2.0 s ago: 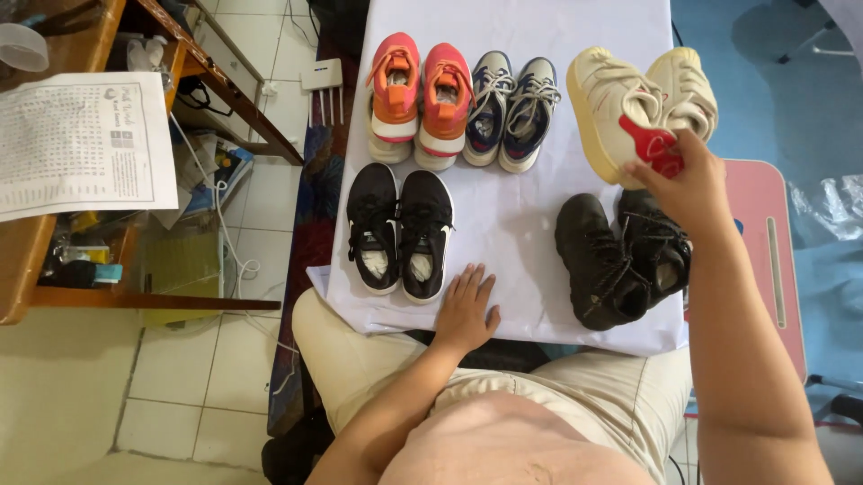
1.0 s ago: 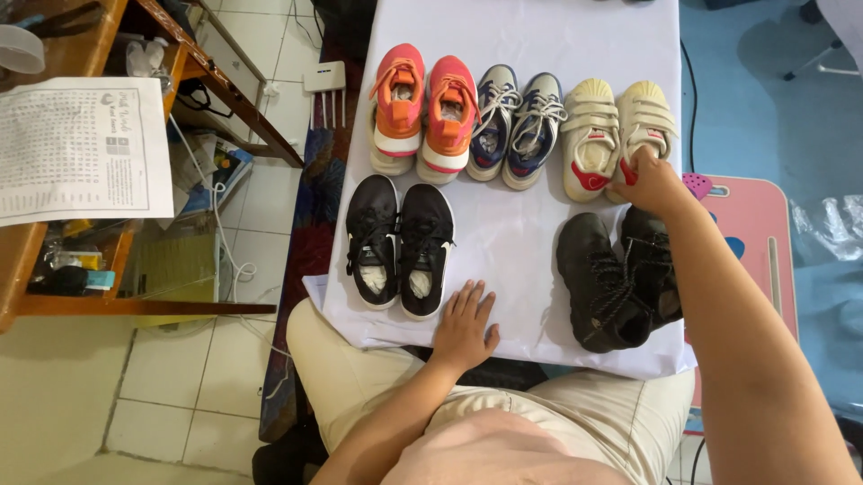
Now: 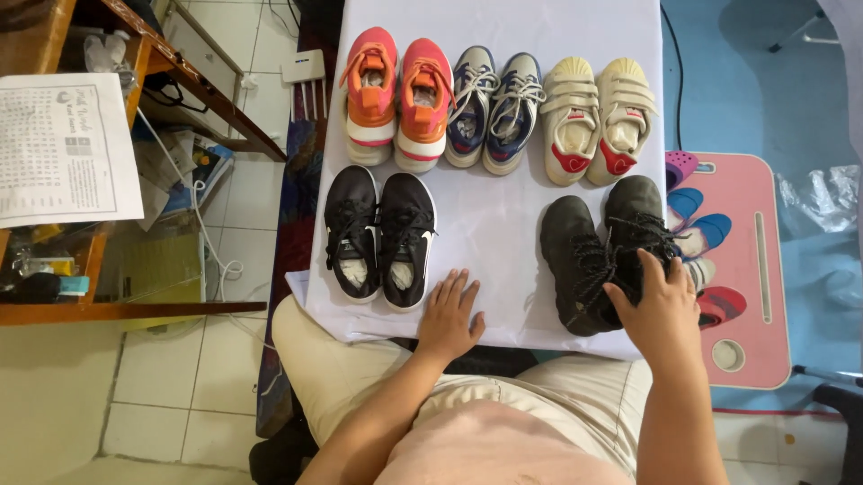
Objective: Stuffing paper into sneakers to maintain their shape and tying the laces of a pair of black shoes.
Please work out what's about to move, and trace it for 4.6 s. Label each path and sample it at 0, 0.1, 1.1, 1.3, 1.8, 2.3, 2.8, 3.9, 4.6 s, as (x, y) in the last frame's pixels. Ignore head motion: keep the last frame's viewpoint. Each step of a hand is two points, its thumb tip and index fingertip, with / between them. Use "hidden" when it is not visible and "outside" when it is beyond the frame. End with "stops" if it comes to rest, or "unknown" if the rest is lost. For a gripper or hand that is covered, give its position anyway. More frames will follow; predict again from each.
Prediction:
black lace-up boot: (577, 265) (577, 265) (560, 263) (518, 270) (484, 280) (486, 275) (485, 265) (482, 258) (505, 261)
black lace-up boot: (638, 238) (638, 239) (625, 239) (582, 243) (541, 250) (540, 247) (550, 257) (590, 258) (590, 258)
left hand: (480, 311)/(474, 280) (481, 313)/(478, 280) (480, 312)/(477, 282) (477, 314)/(476, 278) (494, 351)/(467, 278) (498, 347)/(472, 281) (490, 336)/(469, 274) (485, 329)/(465, 269) (491, 335)/(488, 283)
right hand: (608, 288)/(646, 251) (606, 287)/(640, 257) (565, 298)/(599, 257) (524, 305)/(554, 263) (529, 294)/(541, 291) (551, 294)/(572, 258) (583, 298)/(588, 259) (485, 330)/(494, 289) (495, 312)/(556, 273)

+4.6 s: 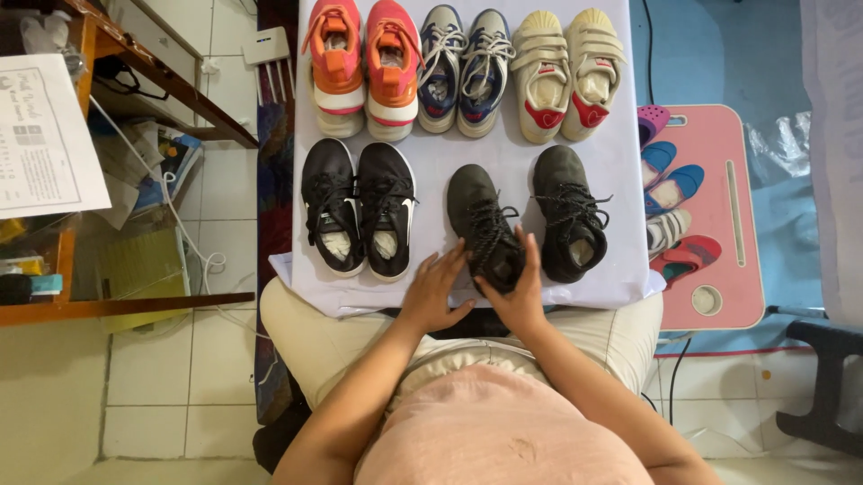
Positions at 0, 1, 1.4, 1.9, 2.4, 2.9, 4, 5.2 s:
left hand: (476, 301)/(469, 249) (503, 225)/(489, 223) (474, 198)/(467, 205) (365, 161)/(322, 162) (508, 244)/(502, 231) (488, 233)/(480, 233) (478, 235)/(476, 230) (446, 207)/(450, 207)
right hand: (478, 277)/(533, 232) (488, 273)/(517, 235) (489, 272)/(516, 235) (487, 272)/(516, 236) (486, 273)/(517, 234) (484, 273)/(514, 232) (537, 215)/(529, 230) (579, 183)/(582, 179)

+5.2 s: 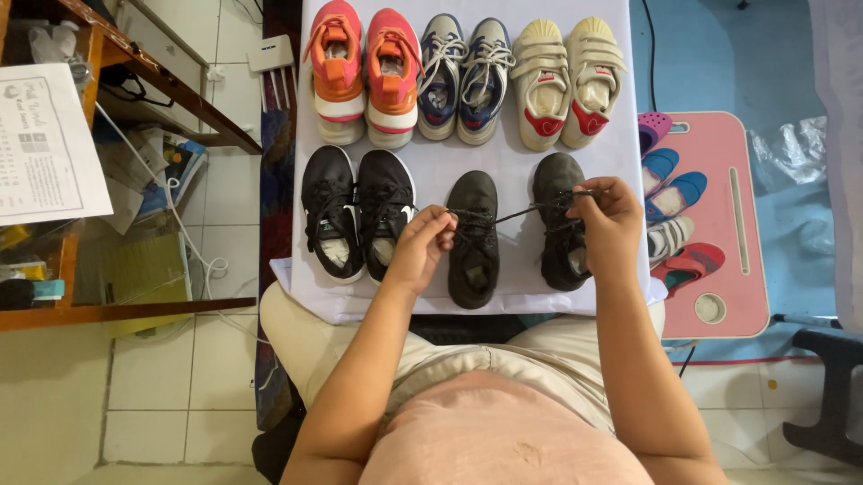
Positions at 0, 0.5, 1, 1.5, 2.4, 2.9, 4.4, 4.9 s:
black lace-up boot: (473, 238) (468, 237) (465, 239) (464, 238) (464, 238) (463, 236) (489, 197) (488, 201)
left hand: (445, 216)/(449, 216) (448, 211)/(456, 192) (374, 196)/(378, 183) (460, 251)/(464, 232) (414, 239)/(417, 236) (434, 234)/(430, 216) (481, 263)/(471, 251) (476, 259)/(468, 258)
right hand: (580, 191)/(582, 187) (556, 192)/(561, 172) (476, 239)/(481, 230) (491, 251)/(490, 243) (587, 200)/(584, 189) (551, 234)/(560, 201) (504, 277)/(516, 237) (510, 264)/(517, 247)

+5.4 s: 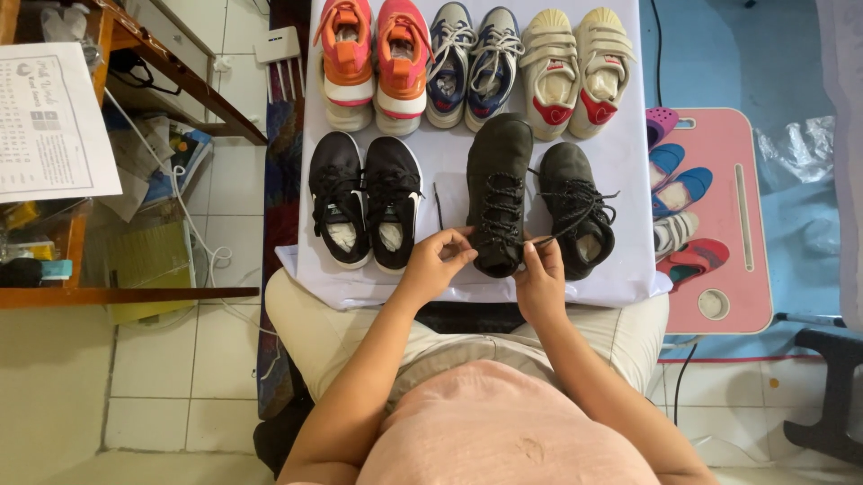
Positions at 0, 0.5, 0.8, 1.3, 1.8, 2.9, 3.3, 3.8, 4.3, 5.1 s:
black lace-up boot: (498, 194) (494, 195) (488, 216) (482, 232) stops
left hand: (477, 253)/(471, 251) (472, 254)/(466, 254) (469, 249)/(465, 252) (465, 248)/(463, 252) (458, 250)/(461, 242) (441, 252)/(443, 247) (428, 232)/(430, 228) (437, 212)/(439, 206) (438, 210)/(440, 210) (415, 220)/(418, 217)
right hand: (528, 243)/(528, 244) (527, 243)/(526, 246) (522, 251)/(522, 252) (518, 247)/(516, 250) (528, 252)/(527, 270) (513, 256)/(519, 259) (530, 236)/(532, 255) (543, 219)/(544, 235) (547, 220)/(548, 236) (560, 238)/(556, 255)

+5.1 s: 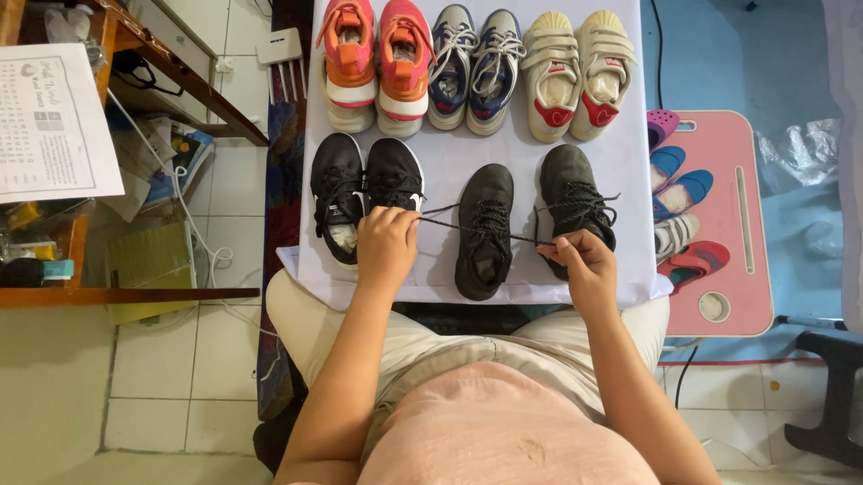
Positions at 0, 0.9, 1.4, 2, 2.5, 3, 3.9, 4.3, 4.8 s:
left hand: (417, 221)/(420, 218) (482, 215)/(492, 216) (490, 214)/(501, 214) (442, 208)/(451, 207) (461, 232)/(458, 220) (438, 253)/(440, 254) (422, 246)/(424, 246) (429, 218)/(430, 211) (491, 224)/(504, 223)
right hand: (562, 240)/(558, 257) (538, 215)/(541, 233) (519, 221)/(508, 234) (545, 224)/(551, 209) (541, 263)/(533, 253) (553, 247)/(550, 255) (555, 227)/(555, 247) (553, 228)/(553, 244) (529, 215)/(527, 238)

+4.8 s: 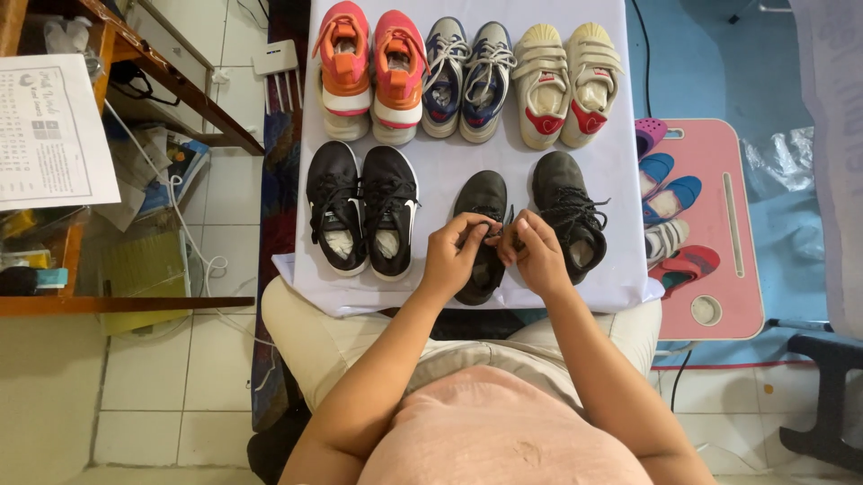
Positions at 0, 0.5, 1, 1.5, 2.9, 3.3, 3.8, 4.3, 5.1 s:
left hand: (485, 226)/(498, 225) (491, 220)/(502, 220) (488, 221)/(499, 220) (485, 220)/(495, 219) (486, 226)/(485, 223) (489, 233)/(491, 229) (490, 237)/(490, 234) (478, 217)/(475, 228) (483, 241)/(486, 236)
right hand: (523, 218)/(521, 240) (511, 218)/(504, 235) (509, 227)/(499, 231) (497, 238)/(489, 235) (489, 244)/(488, 238) (490, 244)/(498, 223) (490, 242)/(489, 235) (488, 238)/(492, 235) (494, 237)/(497, 242)

